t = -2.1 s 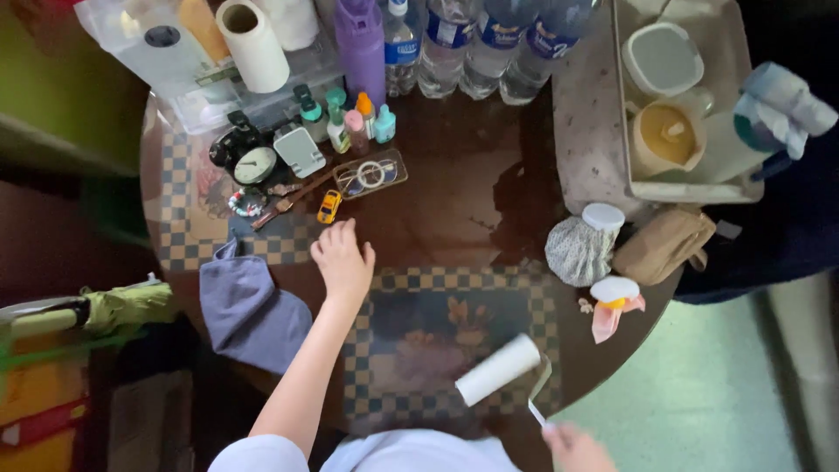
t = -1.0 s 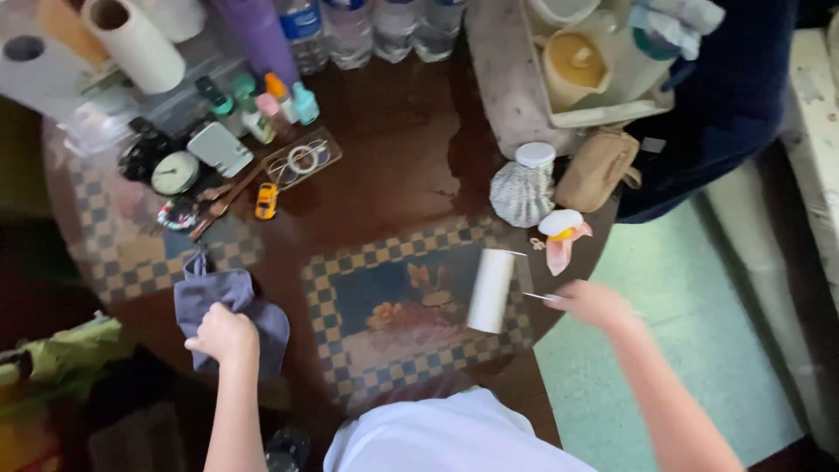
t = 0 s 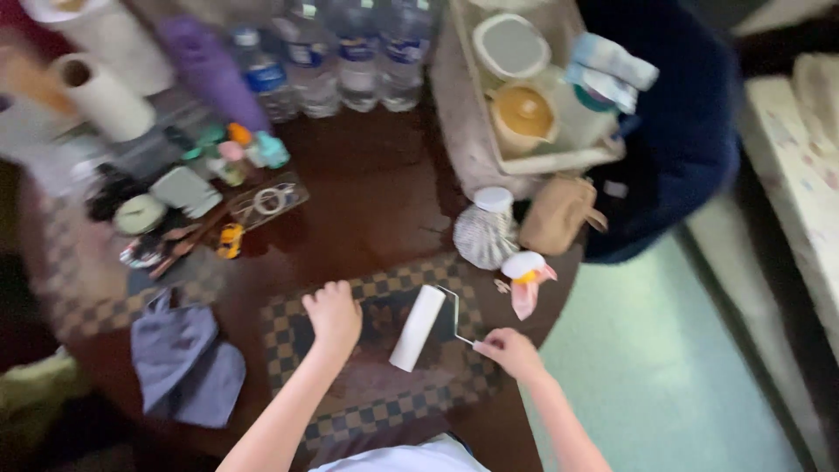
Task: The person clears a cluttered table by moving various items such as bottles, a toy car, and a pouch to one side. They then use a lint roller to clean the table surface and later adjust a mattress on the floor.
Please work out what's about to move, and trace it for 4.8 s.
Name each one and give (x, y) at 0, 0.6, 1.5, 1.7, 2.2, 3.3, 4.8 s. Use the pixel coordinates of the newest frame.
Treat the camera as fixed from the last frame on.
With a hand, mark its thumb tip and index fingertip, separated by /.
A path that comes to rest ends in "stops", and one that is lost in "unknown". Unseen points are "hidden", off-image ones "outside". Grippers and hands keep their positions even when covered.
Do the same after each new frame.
blue-gray cloth: (185, 362) (185, 362) (196, 368) (185, 375) (152, 398) (277, 320) (380, 218)
beige pouch with strap: (557, 215) (560, 215) (359, 208) (203, 282) (188, 299) stops
left hand: (356, 304)/(345, 296) (271, 363)/(251, 362) (176, 384)/(155, 377) (157, 401)/(146, 392) (133, 428)/(115, 430) (239, 338)/(237, 303) (342, 197)/(346, 190)
right hand: (475, 347)/(484, 346) (567, 212)/(584, 209) (395, 195)/(389, 175) (240, 251)/(214, 242) (175, 285)/(169, 283) (315, 279)/(304, 287) (431, 197)/(406, 176)

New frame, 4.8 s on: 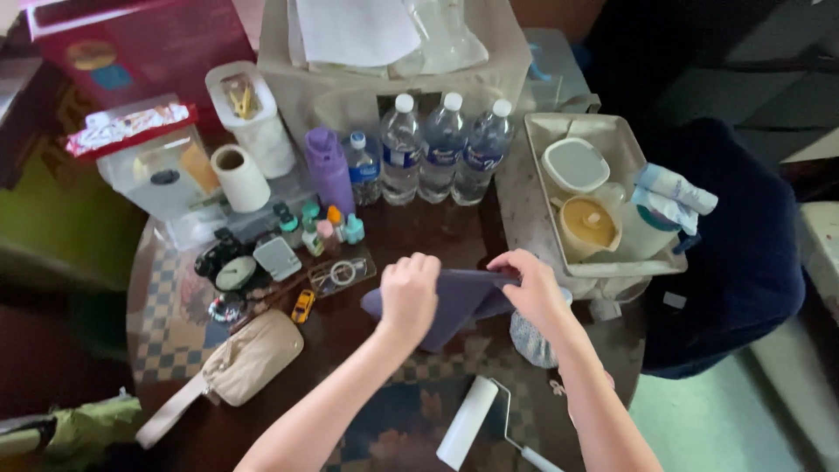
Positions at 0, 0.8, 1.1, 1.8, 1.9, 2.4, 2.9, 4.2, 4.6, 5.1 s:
white lint roller: (469, 421) (469, 421) (469, 421) (469, 421) (469, 421) (469, 421) (477, 407) (429, 375) (441, 354) (432, 378)
blue-gray cloth: (456, 302) (441, 242) (445, 257) (439, 257) (439, 253) (441, 264) stops
patterned ice bag with white cap: (532, 338) (532, 338) (532, 338) (532, 338) (532, 338) (532, 338) (532, 338) (550, 332) (528, 305) (430, 234)
left hand: (426, 279)/(431, 274) (405, 288)/(411, 279) (419, 273)/(419, 253) (433, 256)/(407, 218) (440, 263)/(427, 228) (452, 309)/(434, 277) (475, 438)/(461, 396) (573, 309)/(536, 283) (547, 300)/(523, 268) (448, 222)/(429, 197)
right hand: (510, 289)/(489, 268) (510, 287)/(499, 281) (489, 277)/(483, 263) (455, 246)/(472, 220) (442, 268)/(456, 238) (480, 301)/(489, 272) outside/(536, 456) (495, 430)/(504, 427) stops

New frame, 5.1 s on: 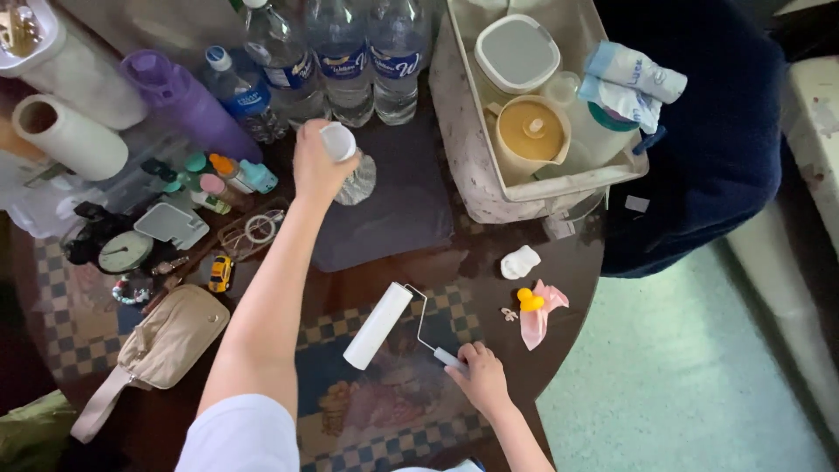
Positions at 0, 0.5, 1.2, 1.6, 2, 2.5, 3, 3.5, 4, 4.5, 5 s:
crumpled white tissue: (519, 262) (519, 262) (519, 266) (491, 296) (475, 309) (281, 335) (213, 376) (201, 395) (220, 374) (187, 382) (187, 382)
yellow rubber duck: (530, 300) (530, 300) (532, 300) (551, 293) (526, 283) (354, 295) (290, 383) stops
small pink cloth: (537, 320) (537, 320) (535, 334) (519, 323) (506, 309) (311, 309) (238, 333) (232, 345) (258, 325) (252, 291) (281, 283)
left hand: (359, 156)/(329, 126) (436, 181)/(410, 140) (506, 263)/(504, 252) (488, 297)/(481, 292) (494, 313)/(486, 281) (300, 313)/(299, 306) (244, 335)/(247, 329) (226, 331)/(239, 328) (242, 335)/(251, 329) (243, 320)/(248, 309) (257, 297)/(254, 293)
right hand: (447, 365)/(459, 360) (448, 367)/(462, 365) (531, 315)/(536, 289) (539, 288)/(552, 289) (520, 278)/(524, 279) (354, 285)/(358, 280) (261, 332)/(263, 326) (253, 349)/(247, 332) (277, 304)/(270, 295) (310, 289)/(298, 292) (313, 264)/(307, 262)

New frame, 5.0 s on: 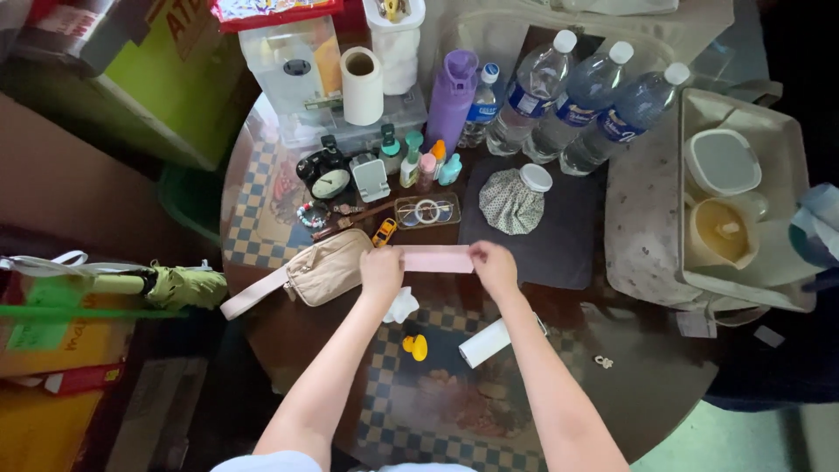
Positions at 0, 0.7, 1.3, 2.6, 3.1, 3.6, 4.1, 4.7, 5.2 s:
crumpled white tissue: (402, 305) (402, 305) (402, 305) (260, 226) (237, 238) (284, 254) (169, 258) (127, 183) hidden
yellow rubber duck: (416, 347) (416, 347) (416, 347) (319, 220) (288, 227) stops
small pink cloth: (435, 260) (451, 250) (440, 246) (427, 249) stops
left hand: (401, 262)/(401, 257) (432, 249)/(429, 234) (428, 255)/(419, 256) (281, 233)/(274, 233) (262, 249)/(251, 251) (324, 254)/(315, 245) (216, 249)/(212, 248) (166, 192)/(166, 193) (196, 210)/(200, 211)
right hand: (473, 256)/(468, 252) (478, 271)/(484, 259) (478, 281)/(483, 269) (312, 223)/(317, 206) (291, 231)/(284, 216) (325, 251)/(328, 242) (226, 246)/(235, 234) (193, 185)/(205, 177) (223, 191)/(232, 187)

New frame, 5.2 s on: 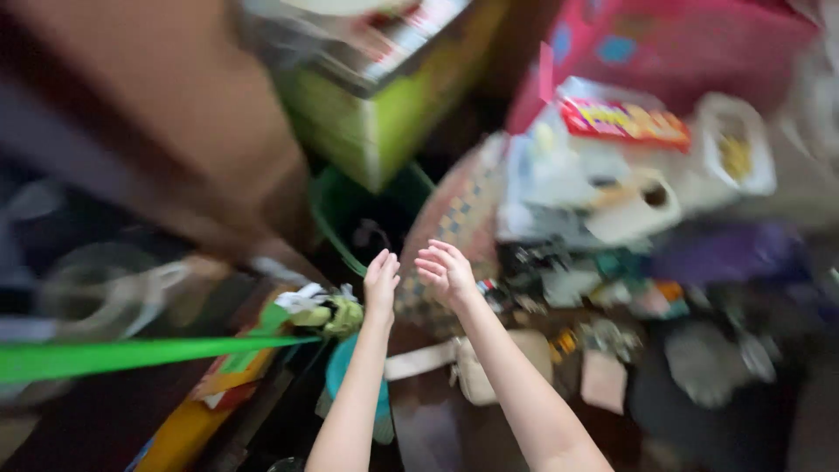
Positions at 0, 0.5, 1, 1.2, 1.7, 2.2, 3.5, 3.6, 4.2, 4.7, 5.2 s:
tiny pale clip: outside outside outside outside hidden hidden outside outside (596, 460) outside (514, 460)
left hand: (395, 255)/(386, 250) (553, 405)/(551, 390) outside outside outside outside outside outside/(596, 469) (581, 456)/(583, 449) outside/(580, 467) (503, 455)/(505, 446)
right hand: (430, 247)/(431, 242) (615, 446)/(622, 434) outside outside outside outside outside outside outside outside outside

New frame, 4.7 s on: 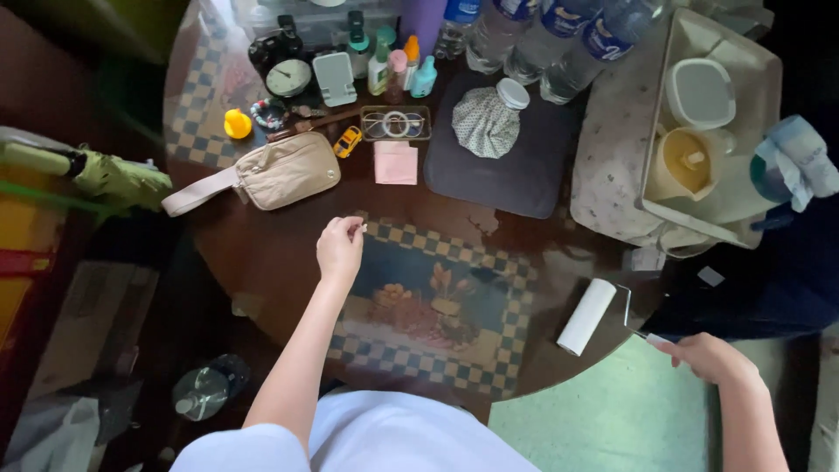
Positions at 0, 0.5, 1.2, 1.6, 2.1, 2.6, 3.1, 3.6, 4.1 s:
white lint roller: (587, 316) (371, 246) (223, 257) (460, 323) (454, 317) (321, 271) (488, 346) (278, 316) (337, 327)
tiny pale clip: (362, 228) (287, 229) (170, 255) (237, 229) (297, 221) (327, 141) hidden hidden hidden
left hand: (360, 231)/(361, 226) (283, 233)/(282, 226) (168, 263)/(158, 254) (231, 234)/(229, 224) (293, 227)/(293, 219) (319, 149)/(321, 137) (336, 276)/(340, 272) (306, 402)/(276, 388) (327, 467)/(298, 464)
right hand: (655, 347)/(674, 372) (443, 268)/(461, 270) (289, 275)/(322, 292) (520, 342)/(546, 363) (513, 338)/(540, 361) (381, 306)/(399, 326) (464, 334)/(483, 347) (345, 327)/(380, 342) (400, 340)/(437, 359)

